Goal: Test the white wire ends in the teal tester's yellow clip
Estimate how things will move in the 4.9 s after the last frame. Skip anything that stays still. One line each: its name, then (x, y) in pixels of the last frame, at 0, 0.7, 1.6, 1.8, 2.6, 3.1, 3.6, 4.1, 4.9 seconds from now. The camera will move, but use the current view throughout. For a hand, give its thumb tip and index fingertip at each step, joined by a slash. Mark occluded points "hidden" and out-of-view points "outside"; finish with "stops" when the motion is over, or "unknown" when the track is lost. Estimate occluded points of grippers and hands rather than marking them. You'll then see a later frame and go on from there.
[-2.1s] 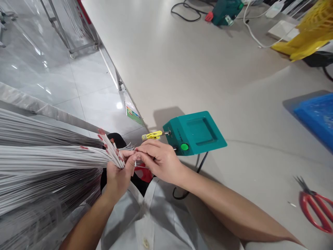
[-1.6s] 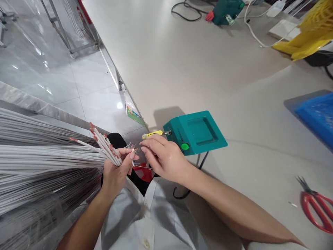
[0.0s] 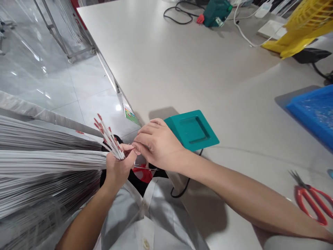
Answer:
bundle of white wires with red tips: (112, 144) (109, 148) (103, 150) (101, 149) (110, 143) (116, 138) (118, 140) (106, 144) (110, 158)
left hand: (137, 150)/(136, 158) (134, 154)/(130, 162) (129, 151)/(127, 153) (128, 150)/(126, 151) (133, 146)/(131, 136) (139, 142)/(135, 132) (140, 143)/(135, 133) (130, 147)/(126, 142) (135, 165)/(135, 164)
right hand: (136, 143)/(139, 147) (132, 146)/(132, 150) (133, 146)/(134, 150) (136, 144)/(137, 146) (158, 135)/(156, 134) (158, 133)/(158, 142) (153, 142)/(152, 131) (145, 146)/(142, 130) (140, 145)/(138, 148)

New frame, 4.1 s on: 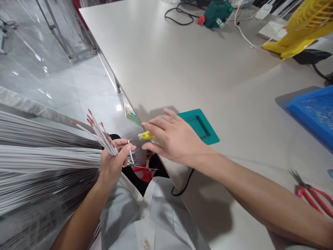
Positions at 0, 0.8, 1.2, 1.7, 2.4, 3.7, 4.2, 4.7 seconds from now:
bundle of white wires with red tips: (107, 142) (111, 155) (120, 148) (110, 145) (115, 148) (108, 152) (104, 152) (111, 148)
left hand: (130, 145)/(127, 141) (136, 162)/(136, 162) (142, 160)/(143, 144) (130, 150)/(136, 150) (135, 153)/(133, 153) (131, 154)/(133, 157) (129, 153)/(132, 154) (133, 149)/(133, 149)
right hand: (145, 144)/(143, 128) (141, 142)/(139, 145) (127, 161)/(126, 161) (134, 146)/(138, 151) (132, 153)/(131, 148) (135, 153)/(136, 155) (134, 151)/(132, 149) (144, 146)/(144, 146)

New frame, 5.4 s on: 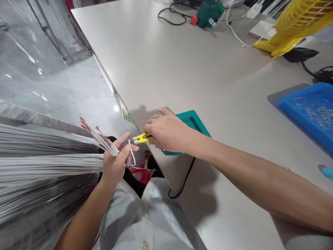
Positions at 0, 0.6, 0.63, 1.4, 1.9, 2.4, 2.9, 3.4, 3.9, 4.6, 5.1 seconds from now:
bundle of white wires with red tips: (107, 144) (115, 143) (115, 144) (95, 150) (100, 158) (112, 157) (105, 156) (100, 154) (106, 157) (102, 159) (103, 156)
left hand: (129, 145)/(128, 134) (135, 146)/(132, 135) (135, 146)/(132, 135) (121, 152)/(122, 150) (127, 161)/(127, 168) (135, 166)/(135, 166) (126, 157)/(132, 160) (126, 152)/(128, 150) (128, 156)/(130, 159) (127, 162)/(128, 170) (127, 158)/(129, 161)
right hand: (150, 140)/(152, 137) (150, 140)/(150, 134) (149, 141)/(150, 134) (135, 149)/(130, 140) (126, 163)/(124, 162) (127, 161)/(125, 160) (131, 155)/(136, 161) (135, 153)/(128, 154) (134, 152)/(130, 157) (128, 163)/(128, 165) (128, 155)/(126, 159)

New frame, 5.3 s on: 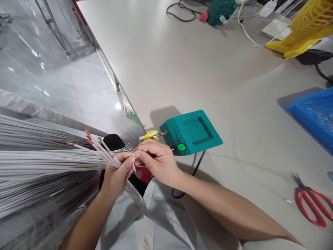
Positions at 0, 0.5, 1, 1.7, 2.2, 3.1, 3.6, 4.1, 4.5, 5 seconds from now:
bundle of white wires with red tips: (108, 154) (103, 154) (108, 155) (106, 156) (105, 156) (103, 157) (107, 158) (105, 157) (105, 151) (110, 140)
left hand: (134, 157)/(136, 159) (130, 154)/(132, 154) (134, 156)/(133, 157) (134, 158)/(132, 159) (133, 158)/(130, 157) (130, 158)/(131, 159) (131, 160)/(134, 164) (130, 159)/(126, 152) (130, 152)/(126, 141) (136, 142)/(133, 133)
right hand: (137, 151)/(134, 156) (143, 150)/(136, 148) (140, 150)/(138, 155) (138, 150)/(137, 156) (135, 151)/(136, 158) (141, 150)/(137, 152) (133, 157)/(131, 162) (134, 156)/(132, 153) (146, 150)/(144, 147) (159, 135)/(155, 136)

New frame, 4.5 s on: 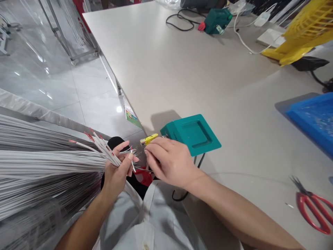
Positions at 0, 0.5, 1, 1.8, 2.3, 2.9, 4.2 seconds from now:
bundle of white wires with red tips: (108, 153) (113, 143) (118, 143) (115, 144) (116, 149) (114, 150) (119, 142)
left hand: (132, 154)/(128, 143) (137, 144)/(135, 136) (142, 146)/(138, 137) (139, 147)/(135, 138) (140, 152)/(137, 141) (140, 152)/(137, 143) (143, 147)/(139, 137)
right hand: (147, 153)/(145, 150) (160, 138)/(156, 139) (162, 138)/(160, 145) (153, 151)/(149, 131) (138, 146)/(143, 147) (141, 148)/(145, 151) (158, 141)/(159, 140)

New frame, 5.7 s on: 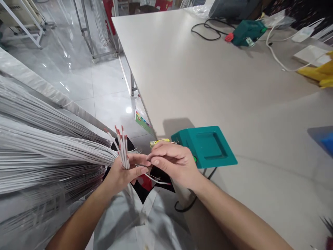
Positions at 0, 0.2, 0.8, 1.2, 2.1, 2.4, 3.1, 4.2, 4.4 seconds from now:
bundle of white wires with red tips: (124, 153) (136, 155) (117, 142) (126, 147) (128, 153) (120, 149) (122, 155) (124, 149) (127, 145)
left hand: (151, 168)/(150, 164) (154, 168)/(153, 169) (137, 146)/(142, 145) (146, 153)/(146, 153) (144, 158)/(145, 166) (142, 156)/(144, 159) (145, 158)/(145, 164) (147, 154)/(146, 154) (149, 151)/(144, 137)
right hand: (152, 158)/(149, 162) (141, 164)/(138, 164) (149, 152)/(148, 158) (151, 151)/(145, 152) (149, 157)/(144, 159) (145, 156)/(143, 157) (148, 157)/(144, 162) (158, 152)/(155, 151) (169, 146)/(164, 137)

